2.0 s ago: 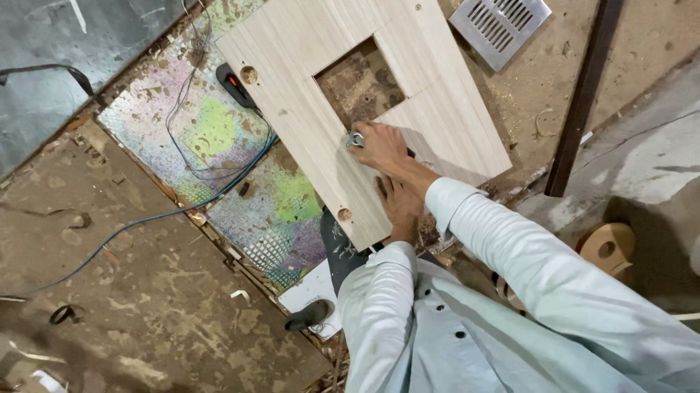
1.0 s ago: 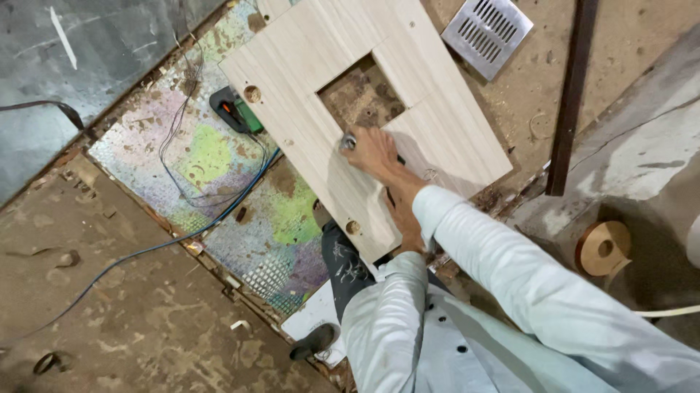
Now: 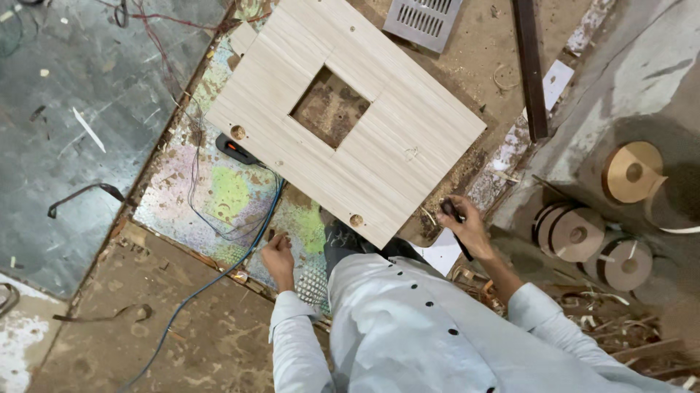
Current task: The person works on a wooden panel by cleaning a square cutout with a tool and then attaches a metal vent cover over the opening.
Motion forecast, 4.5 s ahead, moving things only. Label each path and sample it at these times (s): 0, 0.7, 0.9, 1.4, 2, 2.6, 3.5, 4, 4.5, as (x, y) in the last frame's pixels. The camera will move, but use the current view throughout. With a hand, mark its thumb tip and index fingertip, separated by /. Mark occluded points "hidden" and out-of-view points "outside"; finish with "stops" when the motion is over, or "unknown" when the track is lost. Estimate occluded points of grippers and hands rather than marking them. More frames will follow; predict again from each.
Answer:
light wooden panel with square cutout and round hinge holes: (335, 109) (335, 109) (337, 110) (321, 99) (340, 112) (224, 199) outside outside outside
small black hand plane: (456, 224) (319, 143) (313, 138) (416, 183) (436, 206) (383, 210) outside outside outside
left hand: (284, 241)/(286, 234) (274, 173)/(264, 167) (290, 159)/(267, 157) (239, 119)/(210, 111) (261, 59)/(243, 63) (71, 237)/(77, 231) outside outside outside
right hand: (442, 218)/(450, 199) (316, 157)/(318, 127) (312, 150)/(307, 118) (410, 172)/(421, 157) (442, 185)/(442, 185) (386, 174)/(382, 184) outside outside outside

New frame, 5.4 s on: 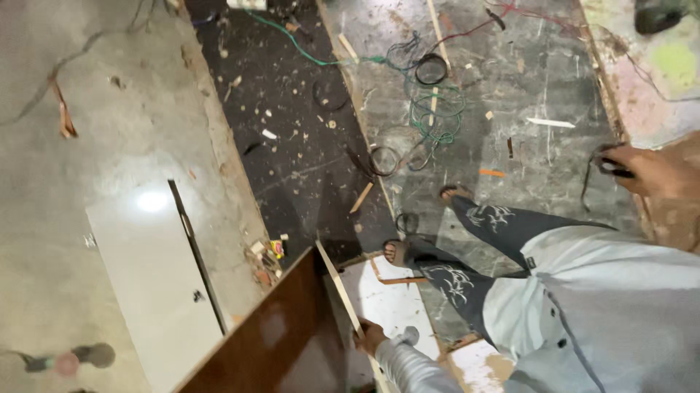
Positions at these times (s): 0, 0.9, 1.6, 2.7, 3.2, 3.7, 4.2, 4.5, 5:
light wooden panel with square cutout and round hinge holes: (350, 311) (391, 217) hidden hidden hidden hidden hidden hidden hidden
small black hand plane: (615, 167) (525, 89) outside outside outside outside outside outside outside
left hand: (346, 296)/(348, 288) (499, 114)/(498, 113) outside outside outside outside outside outside outside
right hand: (612, 177)/(597, 157) (510, 108)/(499, 81) outside outside outside outside outside outside outside

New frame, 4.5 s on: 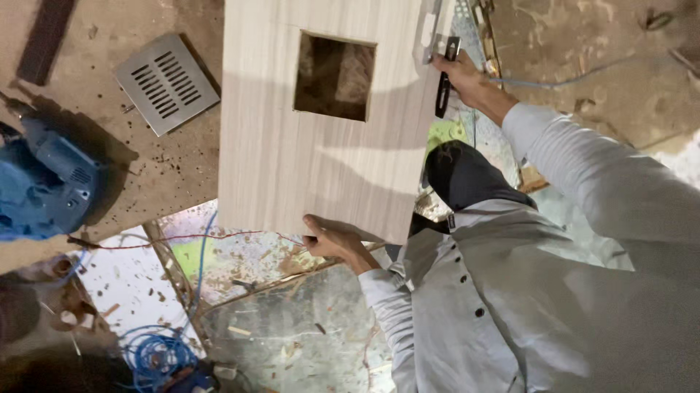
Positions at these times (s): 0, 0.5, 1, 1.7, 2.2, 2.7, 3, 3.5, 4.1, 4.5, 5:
light wooden panel with square cutout and metal handle: (328, 109) (325, 128) (327, 118) (338, 115) (347, 105) (341, 104) (337, 99) (334, 102) (330, 94) stops
small black hand plane: (446, 76) (513, 35) outside outside (353, 3) (359, 57) (365, 55) (372, 62) (393, 75) (383, 81) (336, 86)
left hand: (306, 216)/(312, 218) (329, 212)/(338, 209) (419, 159)/(419, 174) (402, 152)/(399, 151) (405, 148)/(410, 147) (402, 146)/(412, 150) (402, 145)/(408, 148) (402, 145)/(404, 143) (393, 145)/(380, 159) (271, 129)/(248, 147) (269, 127)/(246, 145)
right hand: (437, 58)/(447, 56) (492, 0)/(470, 36) (409, 19)/(382, 5) (374, 6)/(352, 25) (375, 13)/(356, 35) (382, 70)/(357, 86) (383, 76)/(356, 86) (389, 85)/(359, 84) (385, 103)/(365, 88) (372, 106)/(355, 92) (325, 113)/(315, 95)

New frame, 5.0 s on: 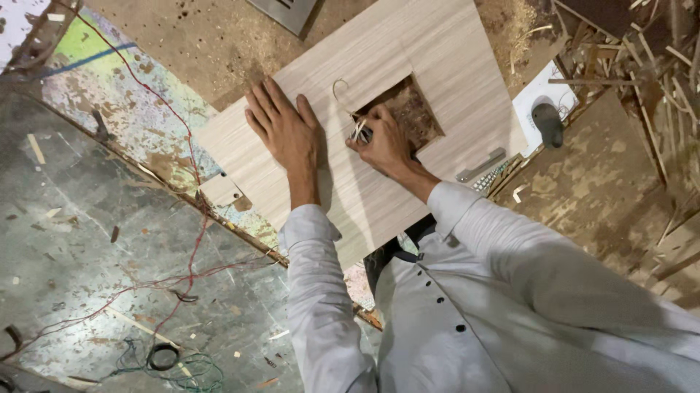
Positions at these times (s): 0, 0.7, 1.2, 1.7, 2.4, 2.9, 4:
small black hand plane: (377, 142) (365, 133) (352, 139) (355, 141) (359, 116) (383, 90) (496, 179)
left hand: (299, 95)/(264, 78) (324, 120)/(313, 88) (336, 98)/(335, 93) (332, 91)/(327, 86) (325, 83)/(317, 75) (321, 86)/(314, 76) (319, 89)/(309, 83)
right hand: (347, 144)/(358, 124) (338, 128)/(359, 112) (337, 133)/(354, 125) (336, 136)/(352, 121) (348, 99)/(360, 109) (387, 61)/(399, 85) (535, 178)/(513, 167)

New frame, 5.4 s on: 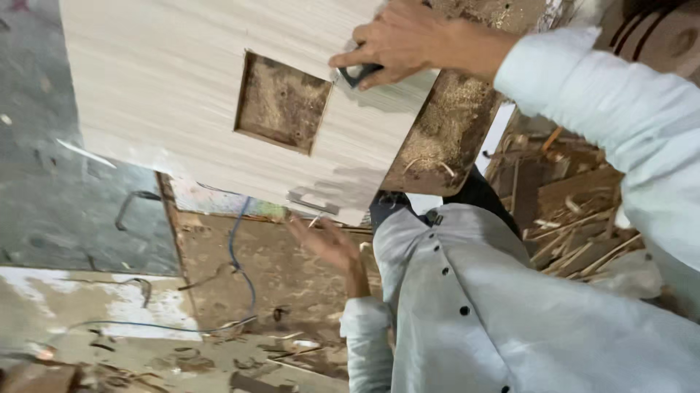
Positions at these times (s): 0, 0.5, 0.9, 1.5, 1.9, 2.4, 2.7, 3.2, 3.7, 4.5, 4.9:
small black hand plane: (372, 60) (339, 60) (333, 47) (333, 69) (328, 75) (316, 94) (325, 94) (313, 108) (311, 115) (320, 113) (317, 113)
left hand: (315, 214)/(296, 205) (379, 120)/(370, 103) (384, 122)/(373, 102) (388, 125)/(375, 103) (386, 124)/(375, 101) (391, 117)/(376, 94) (401, 116)/(388, 94) (390, 123)/(372, 103) (389, 123)/(375, 100) (396, 119)/(379, 96) (399, 122)/(382, 101)
right hand: (362, 101)/(332, 70) (349, 82)/(317, 85) (350, 78)/(321, 75) (346, 93)/(327, 82) (341, 101)/(322, 83) (335, 130)/(315, 110) (342, 129)/(316, 116) (336, 137)/(312, 140) (335, 138)/(314, 138) (337, 150)/(310, 135) (333, 152)/(307, 130)

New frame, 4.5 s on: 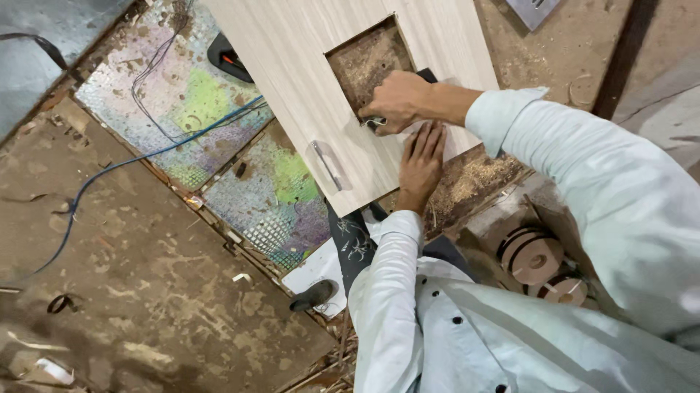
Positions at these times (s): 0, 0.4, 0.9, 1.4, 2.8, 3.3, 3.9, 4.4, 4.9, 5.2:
small black hand plane: (392, 105) (389, 103) (392, 110) (396, 110) (468, 211) (407, 119) (384, 132) (376, 138) (355, 121) (435, 139)
left hand: (435, 154)/(441, 128) (431, 160)/(438, 134) (437, 159)/(443, 134) (438, 157)/(445, 133) (358, 137)/(347, 131) (365, 151)/(362, 154) (359, 160)/(359, 160) (360, 159)/(359, 159) (358, 162)/(357, 162) (193, 161)/(193, 165)
right hand: (380, 140)/(363, 116) (377, 139)/(363, 111) (374, 141)/(361, 113) (377, 145)/(363, 118) (465, 228)/(464, 200) (411, 139)/(392, 122) (392, 153)/(378, 131) (380, 158)/(373, 136) (357, 141)/(356, 119) (413, 150)/(436, 138)

